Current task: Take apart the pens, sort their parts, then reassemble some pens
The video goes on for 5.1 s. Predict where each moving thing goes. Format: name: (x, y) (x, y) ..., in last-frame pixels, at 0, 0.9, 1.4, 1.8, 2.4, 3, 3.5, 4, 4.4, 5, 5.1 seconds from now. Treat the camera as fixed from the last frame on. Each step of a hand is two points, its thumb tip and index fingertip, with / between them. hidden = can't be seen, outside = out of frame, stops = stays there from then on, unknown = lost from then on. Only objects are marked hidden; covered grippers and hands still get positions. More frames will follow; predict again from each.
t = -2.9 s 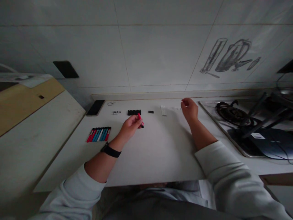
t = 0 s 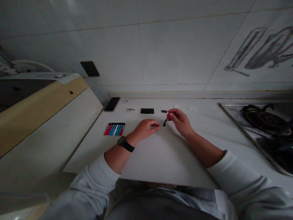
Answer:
red pen barrel with black end: (167, 119) (173, 130) stops
silver pen tip: hidden hidden hidden hidden hidden (144, 112) (157, 115) (158, 120) stops
black pen grip section: (153, 111) (153, 111) (153, 111) (153, 111) (154, 111) (156, 108) (164, 115) (163, 120) stops
left hand: (160, 128)/(160, 128) (143, 115)/(145, 114) (131, 115)/(130, 109) (131, 115)/(131, 111) (133, 115)/(133, 116) (143, 112)/(143, 112) (156, 115)/(155, 114) (158, 122)/(157, 121) stops
right hand: (169, 114)/(168, 113) (170, 123)/(170, 124) (171, 119)/(170, 120) (165, 115)/(163, 114) (159, 113)/(154, 112) (156, 110)/(155, 109) (164, 117)/(165, 115) (164, 122)/(162, 120) stops

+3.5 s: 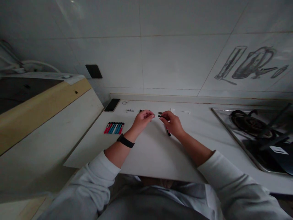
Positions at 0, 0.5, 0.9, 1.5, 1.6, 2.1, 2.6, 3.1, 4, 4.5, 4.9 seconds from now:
silver pen tip: (154, 116) (155, 121) (155, 122) (155, 121) (155, 121) (154, 121) (154, 122) (154, 123) hidden hidden hidden
black pen grip section: (161, 116) (160, 121) (160, 121) (158, 121) stops
left hand: (154, 116)/(153, 115) (156, 123)/(154, 121) stops
right hand: (161, 118)/(161, 116) (161, 123)/(159, 121) (161, 123)/(159, 122) (161, 123)/(160, 122) (160, 123)/(160, 122) (161, 123)/(161, 122) (161, 124)/(160, 122) (160, 123)/(160, 126) (167, 117)/(164, 114) (173, 117)/(169, 114) (174, 117)/(171, 116)

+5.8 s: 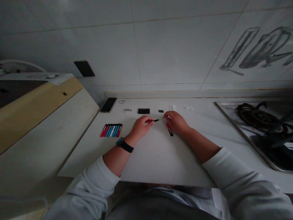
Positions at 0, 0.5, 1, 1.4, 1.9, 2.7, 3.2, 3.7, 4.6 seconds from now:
white ink refill: hidden hidden (176, 111) hidden hidden (178, 111) (179, 112) (178, 118) (167, 121)
right hand: (166, 118)/(164, 118) (162, 121)/(160, 121) (175, 111)/(173, 110) (173, 115)/(171, 114) (173, 116)/(170, 113) (180, 113)/(178, 113) (184, 116)/(181, 115) (180, 122)/(179, 123) (165, 122)/(163, 121)

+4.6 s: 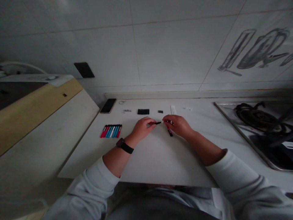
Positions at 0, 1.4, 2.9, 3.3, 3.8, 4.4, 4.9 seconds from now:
red pen barrel with black end: (169, 130) (169, 130) (170, 118) (167, 120) (165, 122) stops
white ink refill: (166, 122) (165, 121) (161, 118) (160, 121) hidden hidden hidden
left hand: (156, 125)/(156, 124) (156, 125)/(158, 124) (152, 123)/(153, 122) (153, 123)/(154, 122) (153, 123)/(155, 124) (153, 122)/(154, 122) (152, 119)/(152, 124)
right hand: (165, 122)/(163, 122) (172, 113)/(165, 111) (171, 120)/(169, 119) (169, 121)/(166, 121) (166, 123)/(164, 122) stops

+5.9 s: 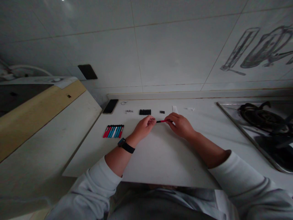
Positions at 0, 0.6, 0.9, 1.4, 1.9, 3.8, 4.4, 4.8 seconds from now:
red pen barrel with black end: (167, 121) (166, 121) (166, 121) (167, 119) (169, 117) (222, 108) (221, 111) hidden
black pen grip section: (158, 122) (158, 122) (157, 121) (158, 122) (160, 123) (222, 105) (220, 109) (219, 109)
left hand: (155, 122)/(154, 122) (154, 121)/(155, 126) (155, 123)/(155, 123) (156, 124)/(156, 124) (158, 126)/(157, 127) (158, 126)/(159, 129) stops
right hand: (168, 122)/(165, 121) (168, 121)/(164, 121) (167, 121)/(166, 121) (167, 118)/(168, 117) (168, 117)/(170, 113) (222, 108)/(221, 104) (223, 113)/(221, 111) (221, 113)/(220, 111)

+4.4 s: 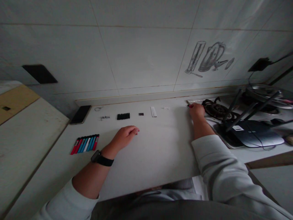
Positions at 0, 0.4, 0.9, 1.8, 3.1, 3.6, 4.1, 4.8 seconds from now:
red pen barrel with black end: (75, 145) (75, 145) (75, 145) (75, 145) (75, 145) (100, 141) (124, 137) (132, 131)
left hand: (137, 130)/(139, 132) (137, 130)/(139, 132) (137, 130)/(139, 133) (137, 130)/(139, 133) (108, 116)/(108, 120) (98, 138)/(93, 140) (128, 134)/(126, 135) (133, 132)/(131, 133)
right hand: (191, 109)/(190, 107) (191, 109)/(190, 107) (191, 109)/(190, 108) (190, 104)/(190, 104) (145, 131)/(148, 133) (145, 130)/(147, 133) (145, 130)/(148, 132) (152, 117)/(152, 120)

